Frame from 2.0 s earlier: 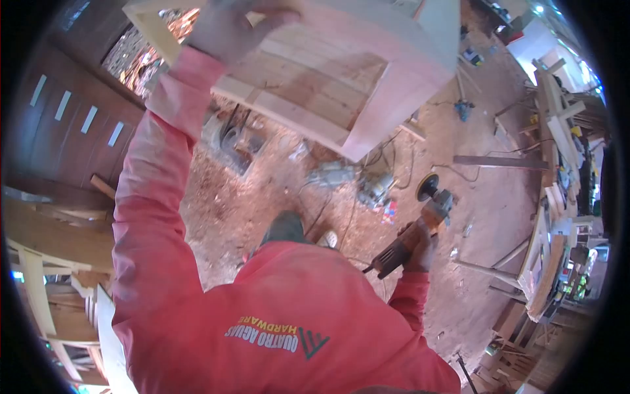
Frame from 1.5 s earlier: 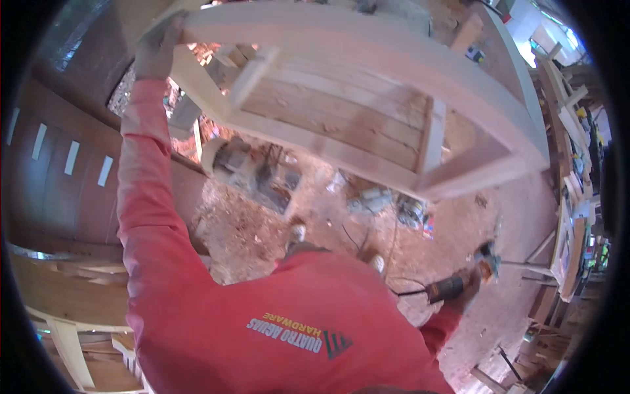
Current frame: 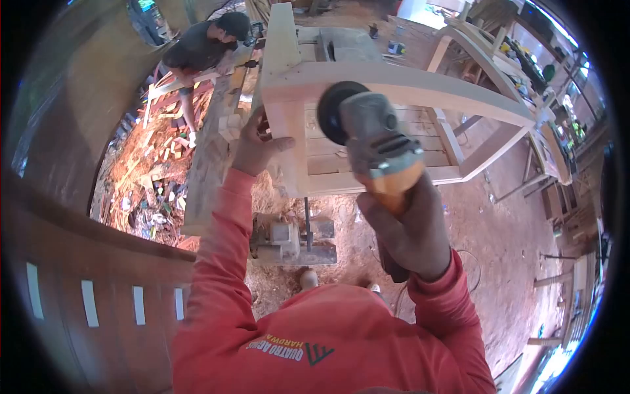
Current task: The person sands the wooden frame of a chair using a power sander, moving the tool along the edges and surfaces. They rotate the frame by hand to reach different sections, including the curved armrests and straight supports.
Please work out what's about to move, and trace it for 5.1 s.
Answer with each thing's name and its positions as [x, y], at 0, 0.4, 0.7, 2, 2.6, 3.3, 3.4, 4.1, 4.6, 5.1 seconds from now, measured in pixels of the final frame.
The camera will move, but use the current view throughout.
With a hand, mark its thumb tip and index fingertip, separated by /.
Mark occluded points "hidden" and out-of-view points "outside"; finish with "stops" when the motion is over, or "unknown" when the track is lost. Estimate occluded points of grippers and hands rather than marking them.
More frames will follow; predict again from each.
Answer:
orange and grey corded disc sander: [386, 172] [273, 147] [331, 137] [558, 169] [565, 122] [526, 99] [510, 86] [337, 35] [317, 42] [406, 41]
wooden chair frame with slatted seat: [359, 123] [368, 123] [382, 120] [441, 120] [461, 116] [381, 115] [372, 115] [352, 118] [344, 133] [356, 117]
left hand: [292, 140]/[276, 104] [293, 143]/[280, 106] [290, 139]/[277, 108] [359, 105]/[340, 81] [260, 143]/[230, 132] [304, 136]/[283, 115] [308, 135]/[284, 114] [312, 134]/[283, 109] stops
right hand: [367, 200]/[386, 166] [267, 180]/[295, 148] [322, 170]/[352, 138] [559, 168]/[553, 169] [560, 108]/[558, 119] [529, 97]/[524, 98] [514, 86]/[508, 88] [330, 44]/[341, 51] [308, 63]/[325, 61] [402, 47]/[404, 55]

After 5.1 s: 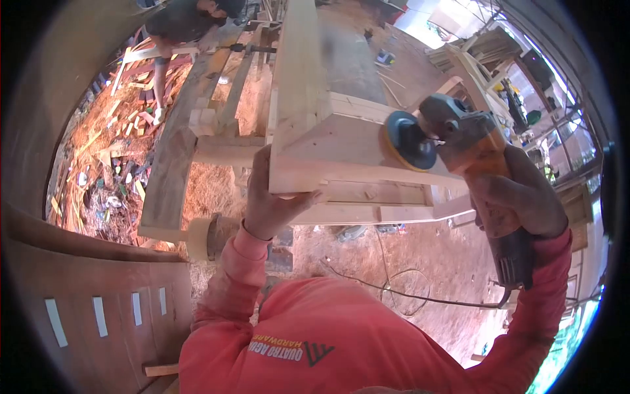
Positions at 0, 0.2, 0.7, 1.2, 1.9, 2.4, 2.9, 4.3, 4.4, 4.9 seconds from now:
orange and grey corded disc sander: [482, 163] [428, 145] [488, 175] [530, 184] [543, 190] [544, 191] [541, 191] [497, 270] [485, 275] [485, 281]
wooden chair frame with slatted seat: [354, 158] [332, 171] [345, 150] [434, 167] [432, 163] [424, 162] [405, 165] [357, 156] stops
left hand: [318, 194]/[287, 149] [316, 193]/[284, 148] [286, 160]/[252, 118] [270, 144]/[248, 112] [254, 135]/[234, 119] [259, 129]/[241, 116] [233, 140]/[219, 127] [331, 273]/[327, 245] [383, 310]/[391, 287] [378, 287]/[377, 265]
right hand: [482, 181]/[467, 166] [427, 193]/[417, 170] [488, 205]/[474, 195] [529, 199]/[521, 193] [542, 195]/[538, 193] [543, 195]/[538, 195] [539, 197]/[535, 193] [494, 284]/[486, 251] [474, 286]/[472, 263] [484, 283]/[483, 264]

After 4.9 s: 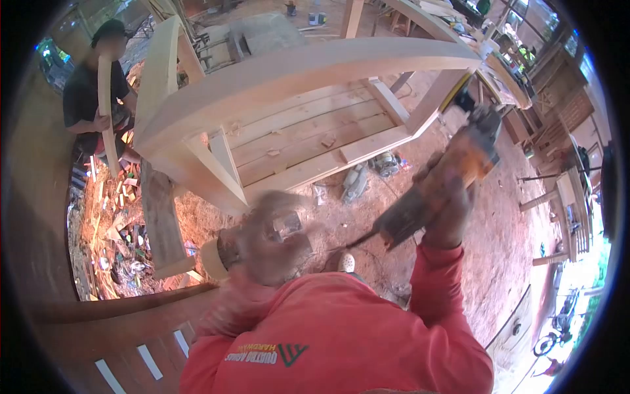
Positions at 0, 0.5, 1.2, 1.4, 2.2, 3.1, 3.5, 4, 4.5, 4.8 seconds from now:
orange and grey corded disc sander: [461, 165] [385, 65] [427, 46] [436, 46] [471, 57] [476, 86] [495, 91] [491, 73] [531, 113] [540, 175]
wooden chair frame with slatted seat: [295, 113] [275, 124] [270, 110] [279, 110] [322, 109] [305, 122] [316, 130] [331, 141] [317, 135] [317, 121]
left hand: [311, 225]/[294, 200] [198, 164]/[183, 144] [227, 208]/[191, 194] [246, 217]/[212, 207] [376, 205]/[348, 194] [174, 96]/[166, 86] [159, 173]/[142, 160] [170, 240]/[148, 238] [207, 234]/[186, 232] [224, 184]/[197, 184]
right hand: [456, 167]/[449, 146] [378, 42]/[384, 22] [423, 49]/[409, 31] [434, 56]/[420, 37] [480, 56]/[461, 45] [494, 96]/[460, 76] [509, 107]/[477, 92] [501, 73]/[475, 61] [539, 117]/[527, 99] [541, 180]/[537, 161]

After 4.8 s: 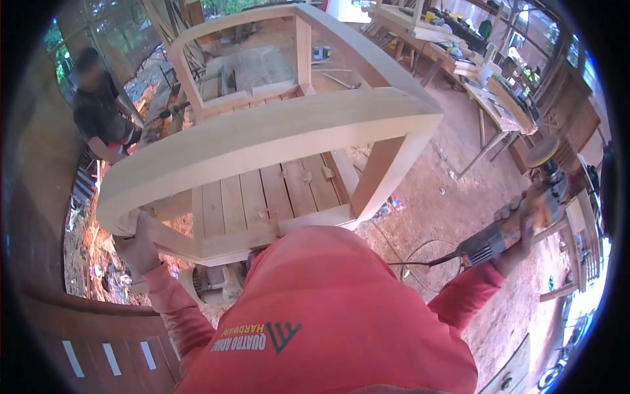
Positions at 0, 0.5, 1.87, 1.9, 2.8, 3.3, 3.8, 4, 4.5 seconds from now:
orange and grey corded disc sander: [532, 212] [494, 189] [265, 302] [267, 298] [205, 304] [207, 290] [204, 291] [196, 290] [165, 289]
wooden chair frame with slatted seat: [266, 158] [267, 150] [254, 192] stops
left hand: [139, 212]/[122, 209] [128, 220]/[110, 210] [253, 359]/[261, 333] [258, 356]/[263, 327] [209, 310]/[216, 302] [209, 295]/[214, 286] [206, 299]/[210, 286] [199, 297]/[202, 284] [168, 296]/[172, 280]
right hand: [532, 220]/[528, 190] [490, 187]/[483, 171] [245, 308]/[259, 287] [248, 306]/[261, 284] [211, 319]/[212, 305] [213, 304]/[214, 289] [210, 307]/[211, 288] [202, 305]/[201, 286] [172, 306]/[169, 287]

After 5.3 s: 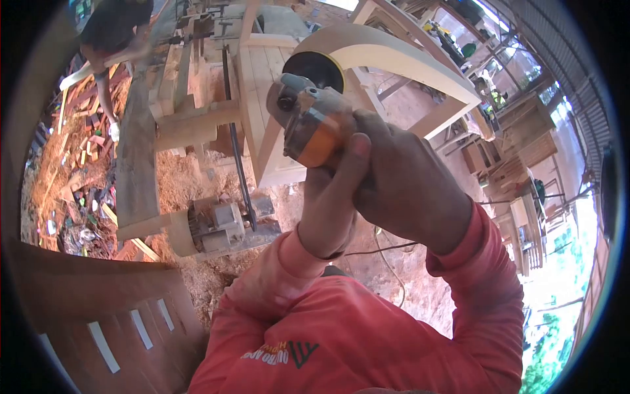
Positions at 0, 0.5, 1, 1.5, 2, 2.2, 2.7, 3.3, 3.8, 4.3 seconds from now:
orange and grey corded disc sander: [319, 136] [417, 86] [473, 95] [488, 117] [501, 124] [503, 126] [483, 162] [486, 146] [432, 176] [421, 204]
wooden chair frame with slatted seat: [340, 84] [340, 84] [340, 84] [340, 84] [340, 84] [340, 84] [340, 84] [350, 91] [361, 98] [408, 109]
left hand: [350, 139]/[356, 115] [458, 103]/[458, 99] [502, 109]/[481, 120] [506, 129]/[488, 132] [511, 131]/[496, 134] [511, 136]/[500, 136] [484, 107]/[491, 94] [461, 86]/[447, 80] [460, 80]/[440, 67] [473, 112]/[477, 100]
right hand: [356, 169]/[367, 138] [435, 142]/[426, 105] [482, 132]/[461, 108] [490, 139]/[480, 120] [502, 140]/[495, 125] [504, 141]/[498, 129] [489, 163]/[476, 158] [492, 147]/[480, 143] [437, 175]/[426, 175] [426, 201]/[416, 203]

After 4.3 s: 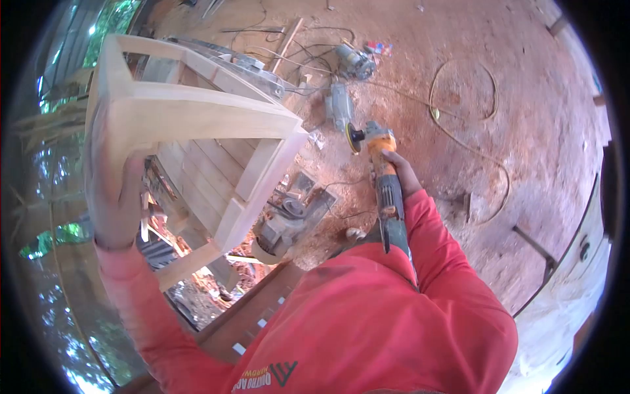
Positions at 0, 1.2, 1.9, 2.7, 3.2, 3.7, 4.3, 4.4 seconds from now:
orange and grey corded disc sander: [382, 158] [328, 139] [402, 106] outside outside [118, 5] stops
wooden chair frame with slatted seat: [192, 148] [205, 117] [105, 162] [132, 125] [115, 107] [110, 68] [125, 73] [123, 70]
left hand: [133, 152]/[112, 112] [65, 108]/[79, 82] [133, 241]/[128, 241] [99, 180]/[105, 191] [98, 180]/[105, 190] [102, 89]/[84, 109] [108, 73]/[95, 120] [106, 70]/[93, 116]
right hand: [385, 150]/[373, 159] [326, 151]/[315, 143] [392, 120]/[394, 106] outside outside/[131, 12] [124, 2]/[120, 13] [113, 8]/[117, 12] [112, 7]/[117, 11]

